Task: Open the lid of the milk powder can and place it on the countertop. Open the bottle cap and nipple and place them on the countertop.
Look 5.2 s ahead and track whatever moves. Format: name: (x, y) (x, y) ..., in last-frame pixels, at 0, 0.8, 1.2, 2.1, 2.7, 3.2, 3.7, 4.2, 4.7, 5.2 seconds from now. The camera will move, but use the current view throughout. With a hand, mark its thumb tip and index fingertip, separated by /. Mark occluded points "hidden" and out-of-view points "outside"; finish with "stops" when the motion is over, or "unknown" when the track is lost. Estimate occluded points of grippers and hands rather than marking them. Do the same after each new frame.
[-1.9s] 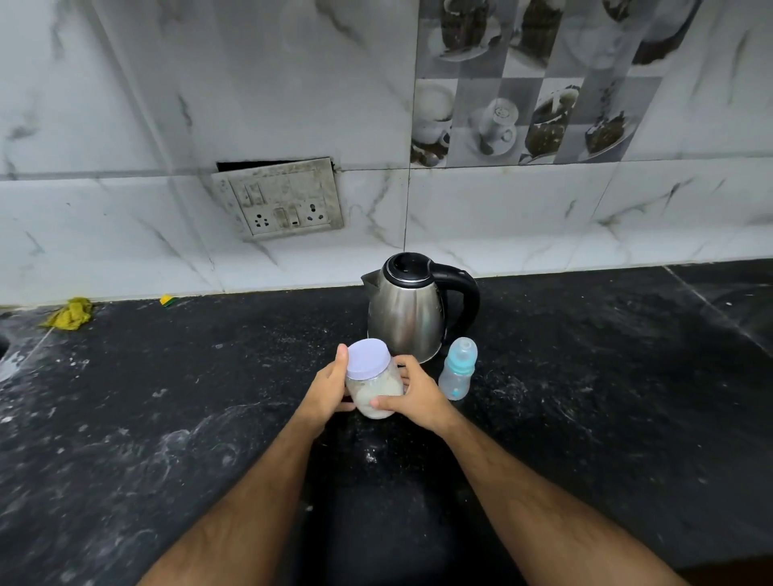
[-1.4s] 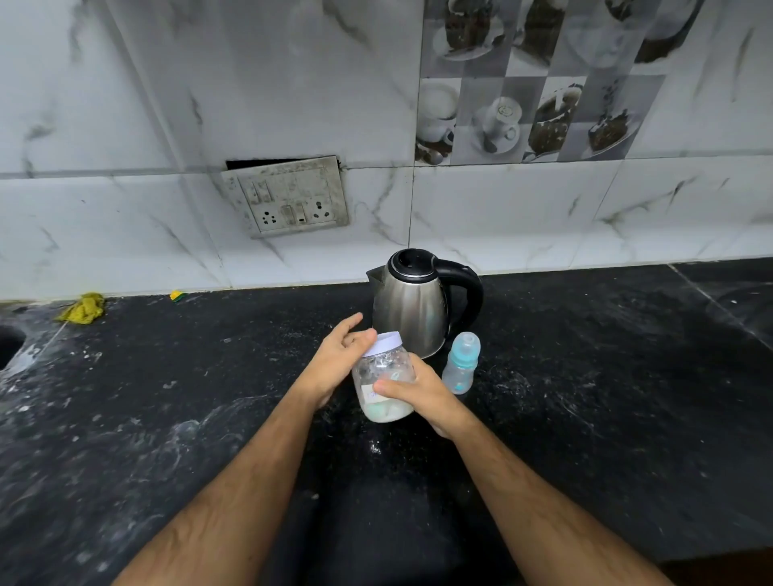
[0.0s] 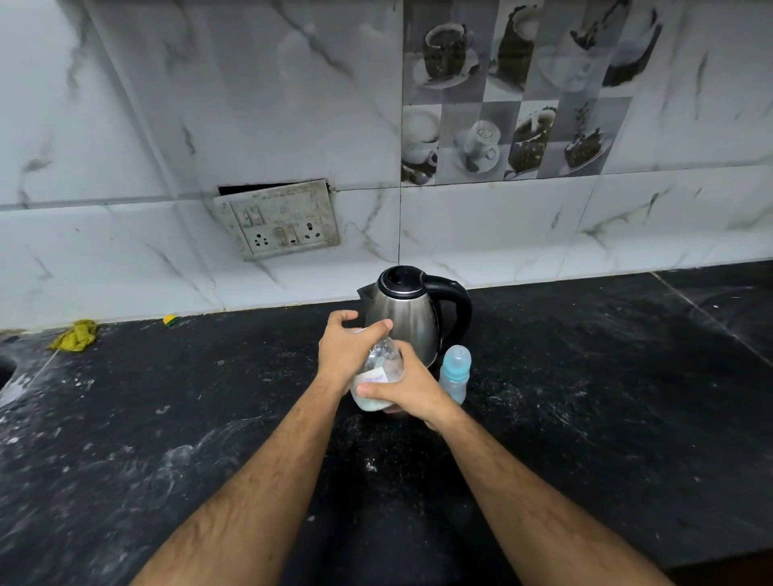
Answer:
clear milk powder jar: (377, 375) (375, 380) (383, 377) (381, 388) (376, 389) (366, 401) (361, 412) (337, 412) stops
round lavender lid: (366, 332) (371, 336) (380, 336) (376, 344) (302, 390) (301, 421) (295, 424) stops
small mint measuring scoop: hidden hidden hidden hidden (377, 384) (369, 389) (362, 400) (338, 401) stops
left hand: (393, 320)/(358, 313) (391, 337)/(366, 307) (374, 341)/(356, 316) (386, 348)/(366, 336) (302, 382)/(304, 390) (301, 424)/(287, 425) (289, 419)/(276, 413) (309, 419)/(317, 408) (317, 453)/(322, 445) (426, 400)/(423, 385)
right hand: (354, 391)/(379, 348) (366, 401)/(379, 362) (371, 397)/(384, 359) (371, 415)/(388, 367) (365, 419)/(383, 375) (355, 435)/(373, 386) (355, 448)/(369, 397) (331, 453)/(348, 397) (363, 444)/(380, 396) (463, 411)/(472, 402)

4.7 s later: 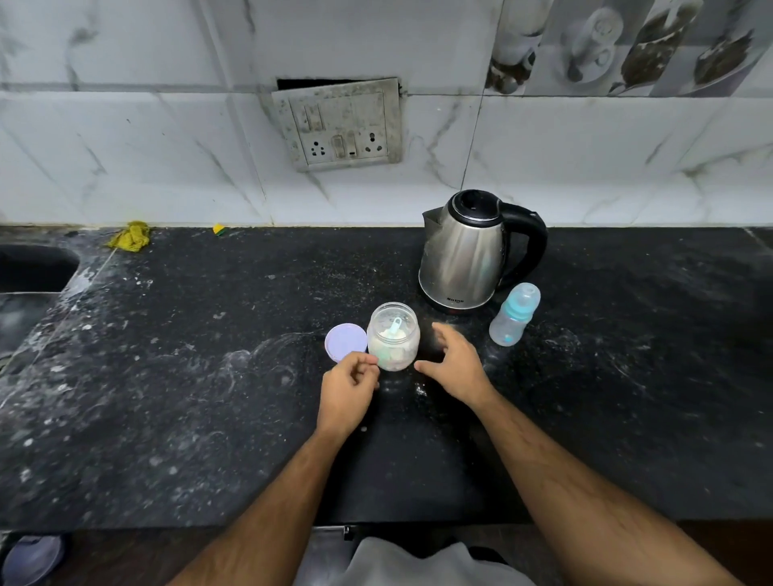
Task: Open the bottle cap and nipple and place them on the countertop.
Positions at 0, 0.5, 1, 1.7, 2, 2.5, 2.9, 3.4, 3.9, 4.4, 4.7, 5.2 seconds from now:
clear baby bottle: (507, 327) (507, 327) (508, 329) (546, 357) (545, 366) (548, 371) (581, 362) (572, 359) (566, 354) (571, 331) (579, 335) (570, 337)
clear dome bottle cap: (524, 297) (524, 297) (526, 296) (571, 304) (563, 312) (567, 308) (549, 313) (519, 339) (536, 345) stops
bottle nipple with blue ring: (517, 311) (517, 311) (520, 309) (563, 322) (557, 329) (556, 335) (598, 330) (586, 326) (579, 314) (586, 289) (594, 290) (583, 294)
left hand: (372, 372)/(378, 365) (485, 335)/(484, 320) (525, 319)/(512, 293) (567, 315)/(561, 298) (561, 321)/(561, 308) (566, 313)/(555, 303) (551, 324)/(536, 303) (524, 354)/(509, 330) (559, 318)/(541, 304) (598, 291)/(588, 287) (596, 294)/(606, 294) (598, 296)/(601, 296)
right hand: (416, 369)/(435, 326) (520, 350)/(531, 342) (510, 337)/(516, 314) (549, 353)/(541, 337) (545, 358)/(536, 347) (543, 367)/(551, 351) (578, 356)/(596, 342) (567, 353)/(581, 334) (565, 345)/(566, 332) (569, 329)/(564, 319) (580, 335)/(572, 328) (562, 335)/(563, 323)

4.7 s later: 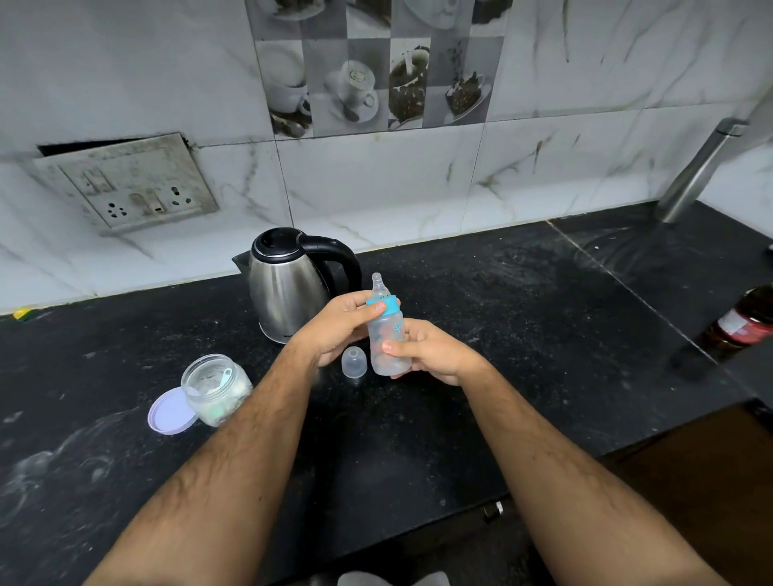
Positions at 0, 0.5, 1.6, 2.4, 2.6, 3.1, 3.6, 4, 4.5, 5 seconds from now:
clear baby bottle: (389, 346) (386, 349) (393, 323) (395, 326) (394, 325) (398, 333) (395, 339) (397, 340) (393, 352) (391, 357)
bottle nipple with blue ring: (383, 302) (379, 307) (372, 287) (380, 288) (372, 289) (384, 294) (382, 299) (350, 308) (326, 371) (333, 379)
left hand: (385, 305)/(398, 303) (389, 307)/(392, 306) (402, 279)/(391, 294) (403, 282)/(390, 290) (400, 277)/(381, 284) (400, 303)/(386, 286) (387, 309)/(386, 295) (361, 320)/(355, 303) (339, 383)/(320, 352) (339, 391)/(317, 355)
right hand: (378, 347)/(374, 341) (370, 349)/(376, 337) (383, 331)/(395, 314) (375, 334)/(394, 323) (375, 338)/(391, 320) (380, 341)/(395, 323) (377, 346)/(392, 329) (382, 352)/(400, 332) (381, 371)/(394, 346) (379, 376)/(391, 348)

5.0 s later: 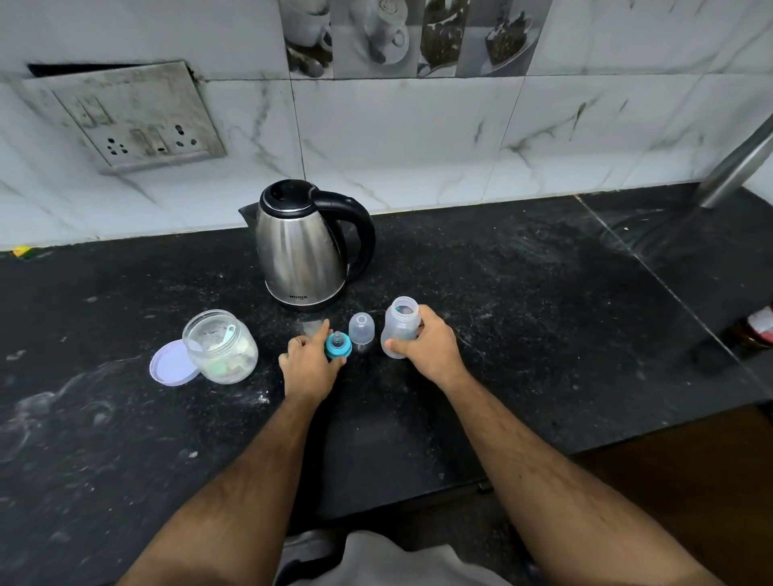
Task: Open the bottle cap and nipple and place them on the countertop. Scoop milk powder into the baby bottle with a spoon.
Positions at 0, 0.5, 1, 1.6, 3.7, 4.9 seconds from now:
clear milk powder jar: (221, 347) (221, 347) (221, 347) (221, 347) (211, 355) (208, 361)
clear baby bottle: (401, 327) (343, 344) (268, 376) (260, 383) (222, 399) (222, 399)
left hand: (344, 357)/(324, 319) (319, 364)/(316, 339) (257, 397)/(267, 373) (239, 401)/(239, 388) (236, 375)/(205, 333) (236, 366)/(209, 335)
right hand: (387, 346)/(401, 318) (337, 367)/(350, 332) (272, 398)/(282, 358) (288, 388)/(285, 359) (218, 338)/(221, 335) (211, 343)/(217, 342)

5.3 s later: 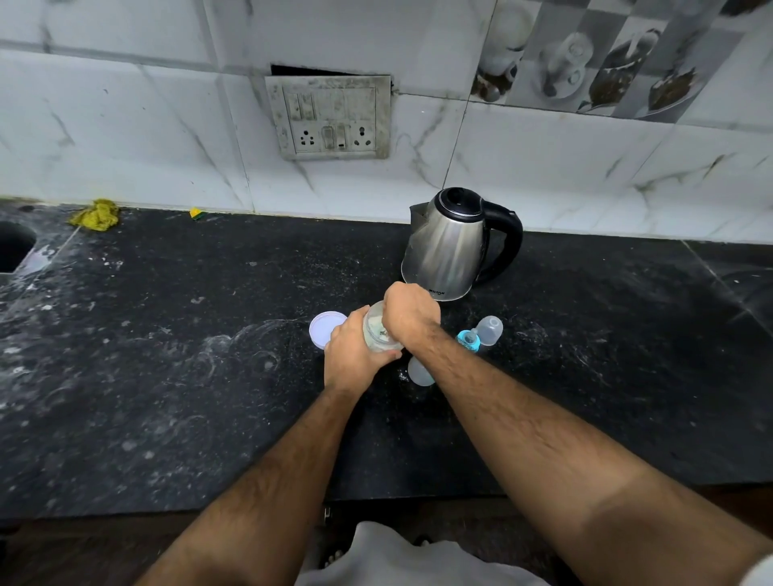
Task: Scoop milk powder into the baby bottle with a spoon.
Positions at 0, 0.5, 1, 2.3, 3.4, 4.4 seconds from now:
clear baby bottle: (422, 369) (422, 369) (422, 369) (422, 369) (438, 359) (439, 359)
small mint measuring scoop: hidden hidden (398, 313) (415, 303) (453, 344) (453, 344)
left hand: (406, 354)/(377, 310) (408, 352)/(379, 312) (404, 350)/(375, 311) (400, 346)/(376, 307) (442, 372)/(426, 335) (444, 372)/(431, 339)
right hand: (394, 312)/(390, 312) (381, 311)/(382, 316) (426, 311)/(417, 316) (446, 310)/(439, 313) (477, 348)/(473, 349) (478, 359)/(474, 356)

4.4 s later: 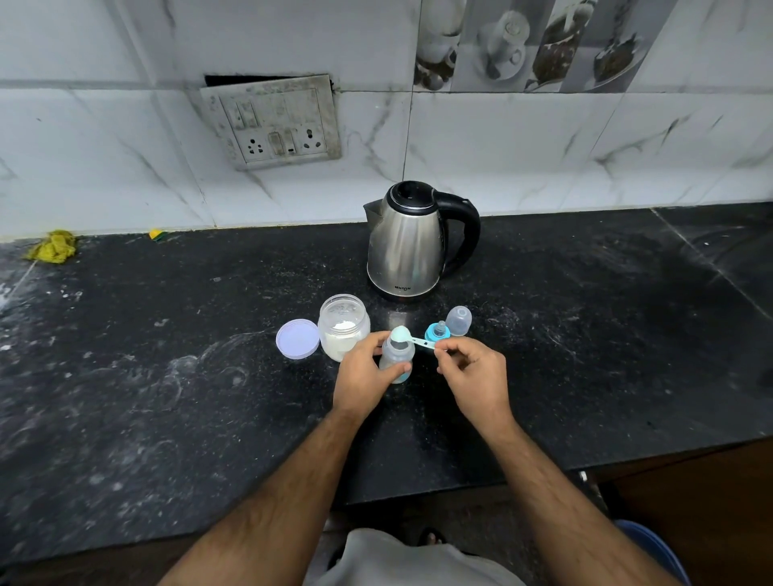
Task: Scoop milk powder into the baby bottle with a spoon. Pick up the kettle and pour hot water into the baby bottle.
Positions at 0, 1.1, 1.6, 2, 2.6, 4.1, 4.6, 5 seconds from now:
clear milk powder jar: (344, 327) (344, 327) (344, 327) (337, 330) (341, 329) (319, 326) stops
clear baby bottle: (397, 358) (397, 358) (385, 364) (385, 364) (385, 364) (403, 354) (411, 344) (415, 336)
small mint measuring scoop: (414, 340) (419, 330) (363, 300) hidden hidden (325, 335) stops
left hand: (410, 368)/(396, 336) (402, 366)/(376, 334) (337, 341)/(325, 330) (353, 342)/(320, 304) (352, 343)/(335, 309) (417, 375)/(375, 333) (416, 358)/(399, 333) (417, 352)/(404, 329)
right hand: (439, 353)/(435, 349) (445, 345)/(440, 345) (387, 293)/(378, 299) (353, 306)/(345, 308) (364, 286)/(353, 292) (462, 271)/(462, 255) (454, 246)/(463, 220) (451, 246)/(456, 240)

